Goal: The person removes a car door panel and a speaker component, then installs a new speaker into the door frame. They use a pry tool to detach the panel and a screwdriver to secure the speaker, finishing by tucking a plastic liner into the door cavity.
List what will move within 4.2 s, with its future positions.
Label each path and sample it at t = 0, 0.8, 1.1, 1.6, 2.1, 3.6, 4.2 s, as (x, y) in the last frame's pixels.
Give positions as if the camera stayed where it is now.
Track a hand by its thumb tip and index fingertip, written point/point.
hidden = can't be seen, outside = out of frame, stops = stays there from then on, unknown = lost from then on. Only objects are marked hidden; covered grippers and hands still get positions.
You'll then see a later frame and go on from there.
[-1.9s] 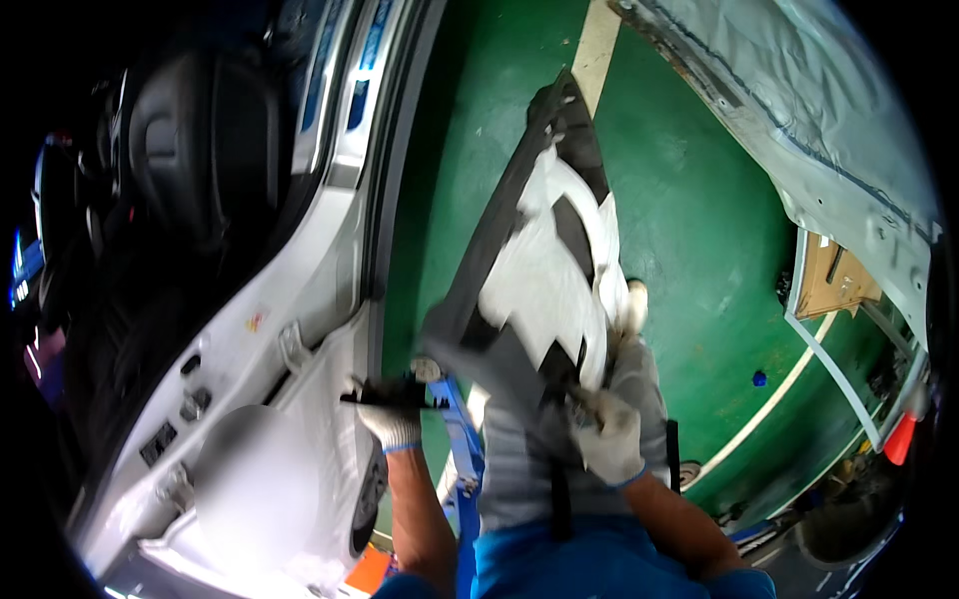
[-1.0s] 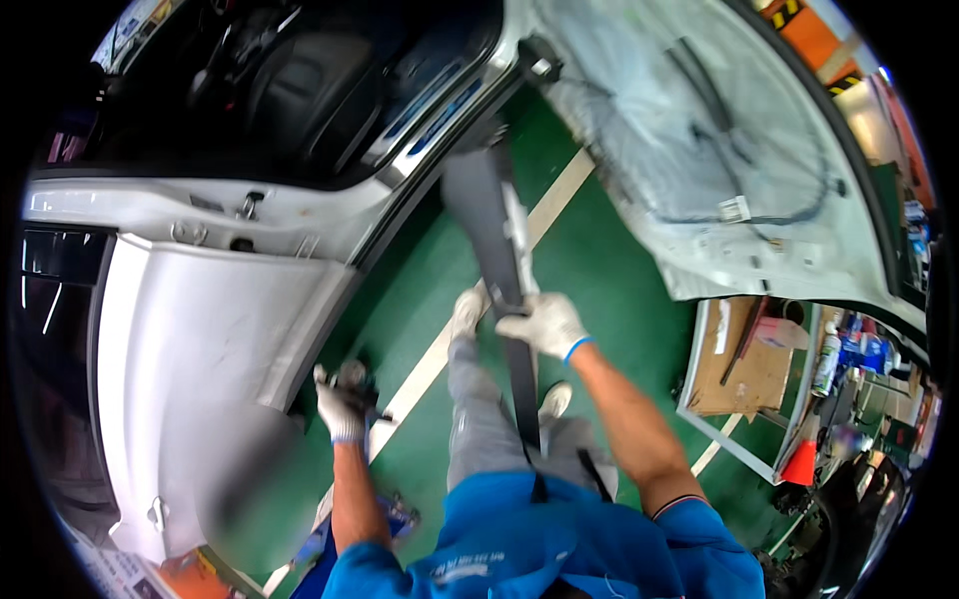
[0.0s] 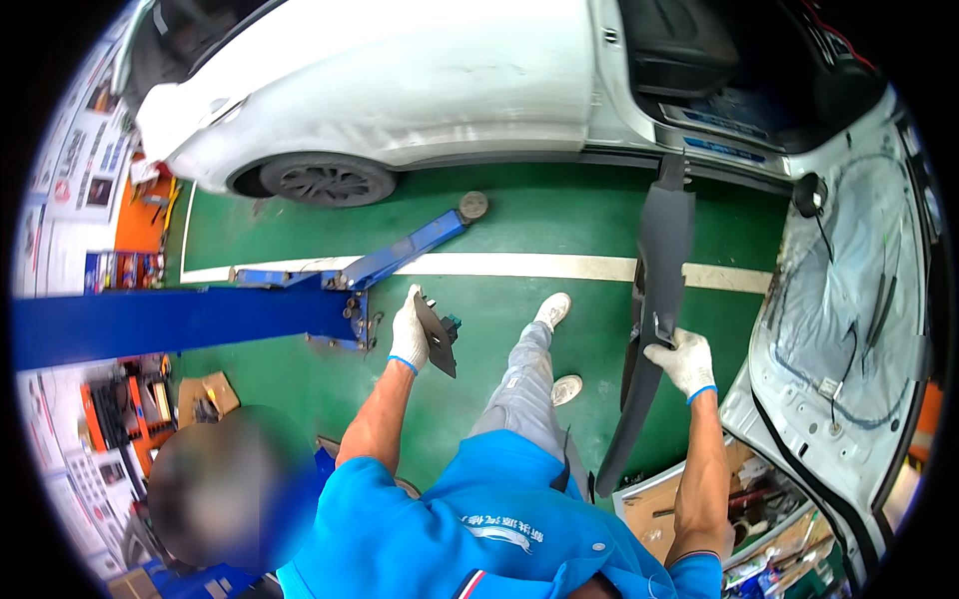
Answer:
dark car door trim panel with white padding: (656, 307) (420, 292) (381, 262) (361, 224) (389, 192) (366, 273) (286, 377)
window switch panel with teal connector: (437, 334) (374, 396) (349, 392) (360, 419) (373, 429) (411, 455) (387, 494)
forked metal pry tool: hidden hidden hidden hidden (385, 216) (454, 264) hidden
left hand: (410, 286)/(427, 299) (338, 377)/(351, 382) (315, 375)/(328, 375) (328, 414)/(335, 411) (336, 428)/(353, 432) (378, 459)/(391, 458) (366, 504)/(374, 499)
right hand: (650, 349)/(666, 343) (481, 343)/(510, 326) (433, 324)/(461, 305) (386, 273)/(397, 257) (355, 261)/(365, 247) (438, 308)/(443, 304) (342, 364)/(359, 345)

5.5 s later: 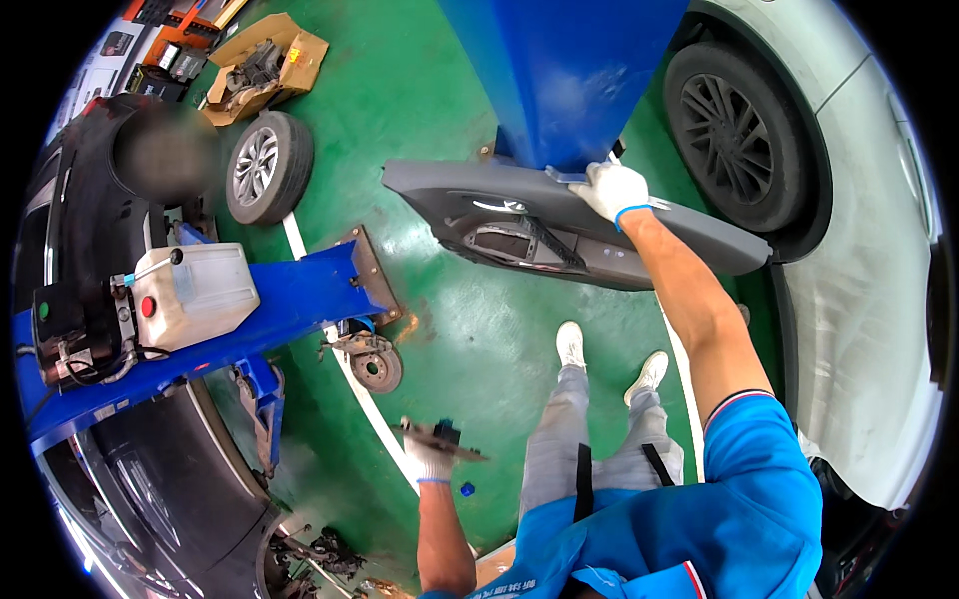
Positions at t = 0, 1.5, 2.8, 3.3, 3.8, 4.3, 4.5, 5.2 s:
dark car door trim panel with white padding: (562, 228) (767, 360) stops
window switch panel with teal connector: (441, 442) (794, 529) (810, 585) stops
forked metal pry tool: (574, 177) (761, 582) outside outside outside stops
left hand: (401, 421)/(413, 420) (828, 497)/(808, 524) (835, 570)/(815, 584) (827, 571)/(810, 583) stops
right hand: (573, 185)/(594, 182) (770, 580)/(769, 560) outside outside outside outside outside/(763, 598) outside/(768, 588)

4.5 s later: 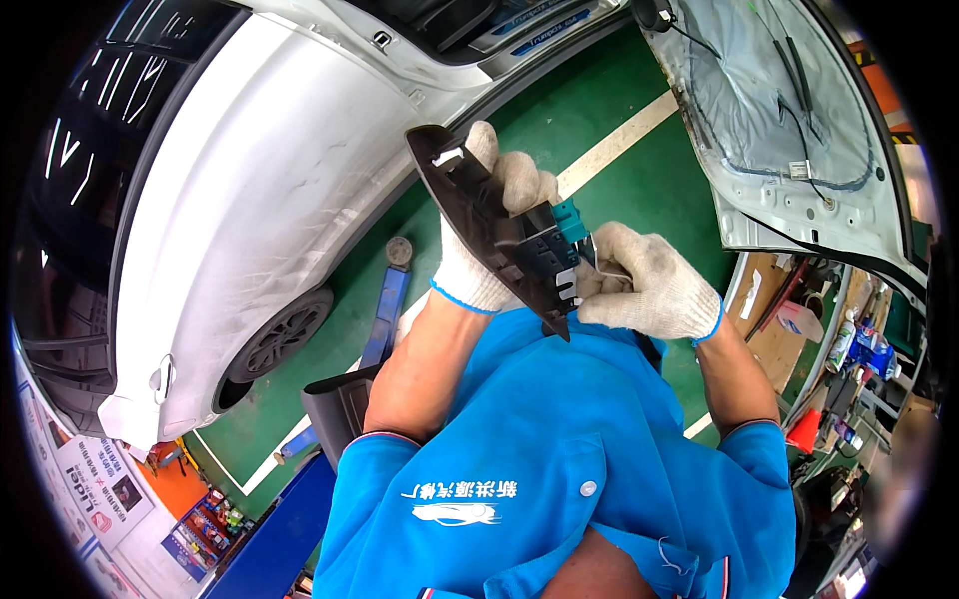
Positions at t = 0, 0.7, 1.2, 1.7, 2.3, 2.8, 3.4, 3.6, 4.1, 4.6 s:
window switch panel with teal connector: (498, 234) (478, 243) (460, 255) (443, 262) (456, 266) (455, 281) (500, 214) (566, 153) (606, 73) (449, 5)
forked metal pry tool: (599, 265) (611, 254) (603, 258) (629, 257) (644, 266) (636, 260) (669, 247) (658, 238) (677, 152) (673, 141)
left hand: (466, 138)/(491, 191) (454, 156)/(479, 188) (433, 153)/(482, 221) (410, 144)/(460, 223) (412, 144)/(471, 224) (411, 145)/(483, 240) (455, 112)/(499, 178) (509, 84)/(548, 110) (595, 74)/(595, 77) (442, 4)/(443, 4)
right hand: (590, 312)/(589, 268) (584, 316)/(571, 254) (576, 316)/(572, 268) (596, 306)/(577, 258) (594, 303)/(592, 282) (599, 299)/(593, 288) (624, 275)/(613, 223) (629, 244)/(633, 196) (654, 129)/(643, 139) (652, 120)/(649, 128)

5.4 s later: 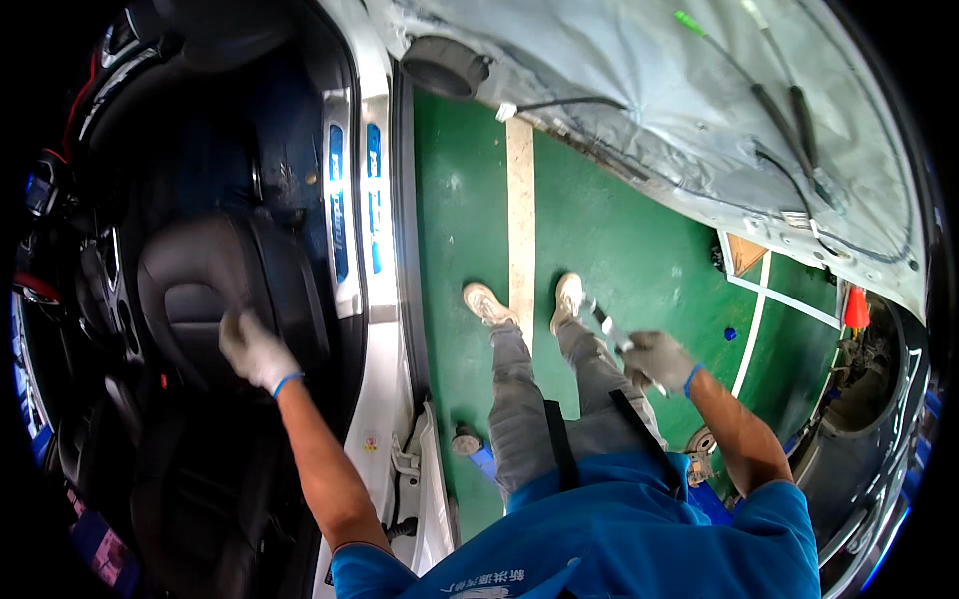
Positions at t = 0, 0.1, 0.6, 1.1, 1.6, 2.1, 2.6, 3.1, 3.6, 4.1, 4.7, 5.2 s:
forked metal pry tool: (623, 344) (610, 289) (540, 168) (506, 131) (496, 124) (493, 116) (523, 158) (522, 178) (517, 122) (507, 112) (506, 107) (501, 98)
left hand: (247, 313)/(235, 313) (319, 250)/(307, 242) (477, 138)/(460, 128) (473, 91)/(463, 86) (472, 91)/(464, 86) (472, 88)/(469, 84) (504, 185)/(505, 181) (483, 171)/(485, 167) (475, 95)/(452, 80) (465, 90)/(459, 83) (468, 88)/(466, 83) (464, 88)/(468, 82)
right hand: (626, 354)/(623, 354) (614, 309)/(608, 307) (545, 186)/(539, 170) (509, 141)/(505, 127) (499, 135)/(496, 124) (493, 126)/(493, 106) (511, 163)/(502, 158) (559, 208)/(529, 177) (538, 149)/(532, 125) (530, 130)/(517, 109) (526, 120)/(514, 103) (526, 111)/(520, 97)

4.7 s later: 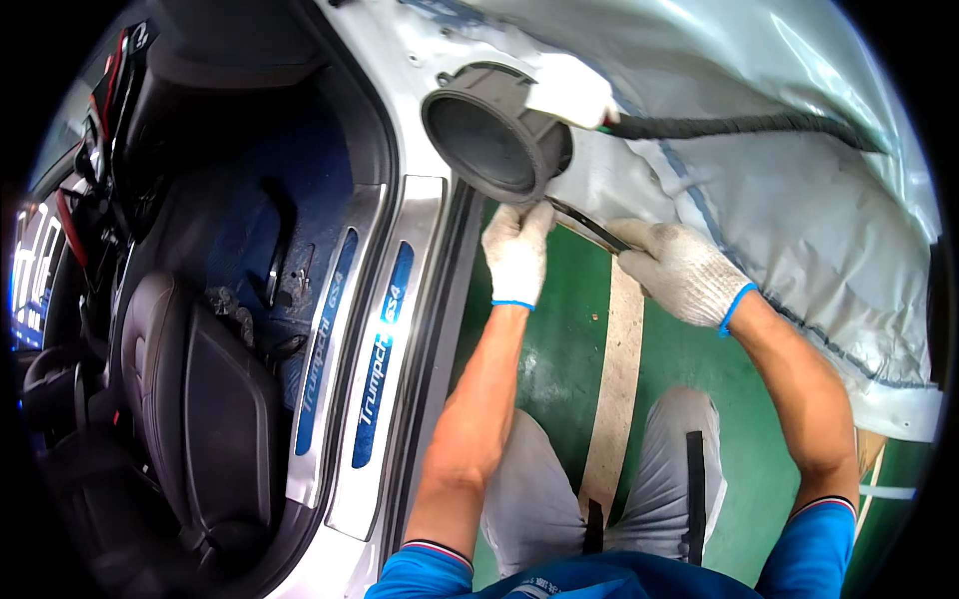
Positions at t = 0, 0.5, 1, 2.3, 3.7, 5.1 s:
left hand: (547, 206)/(545, 199) (541, 206)/(549, 198) (544, 194)/(543, 188) outside unknown
right hand: (635, 258)/(617, 231) (636, 246)/(626, 221) (623, 251)/(611, 227) (351, 431)/(365, 419) unknown

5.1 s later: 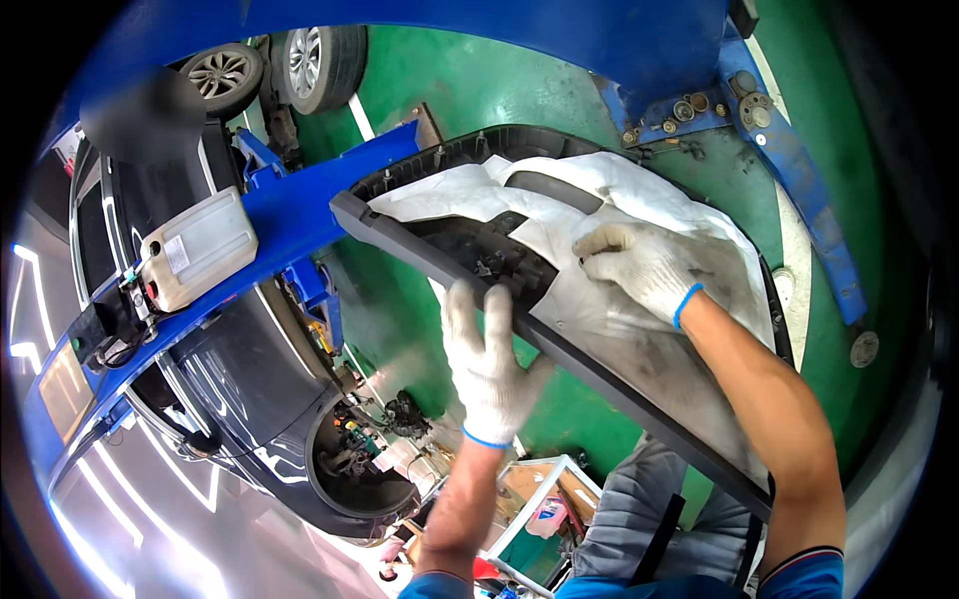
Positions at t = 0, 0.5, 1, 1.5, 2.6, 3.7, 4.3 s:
dark car door trim panel with white padding: (577, 285) (610, 303) (631, 346) (597, 345) (525, 292) (523, 259) (530, 261)
left hand: (542, 349)/(493, 291) (519, 378)/(528, 361) (568, 436)/(581, 419) (521, 392)/(479, 341) (374, 307)/(406, 291) (369, 304)/(394, 298) (372, 301)/(395, 296)
right hand: (591, 268)/(581, 256) (635, 430)/(630, 421) (684, 482)/(682, 471) (710, 481)/(708, 469) (742, 518)/(743, 513) (619, 184)/(622, 182) (618, 181)/(619, 180)

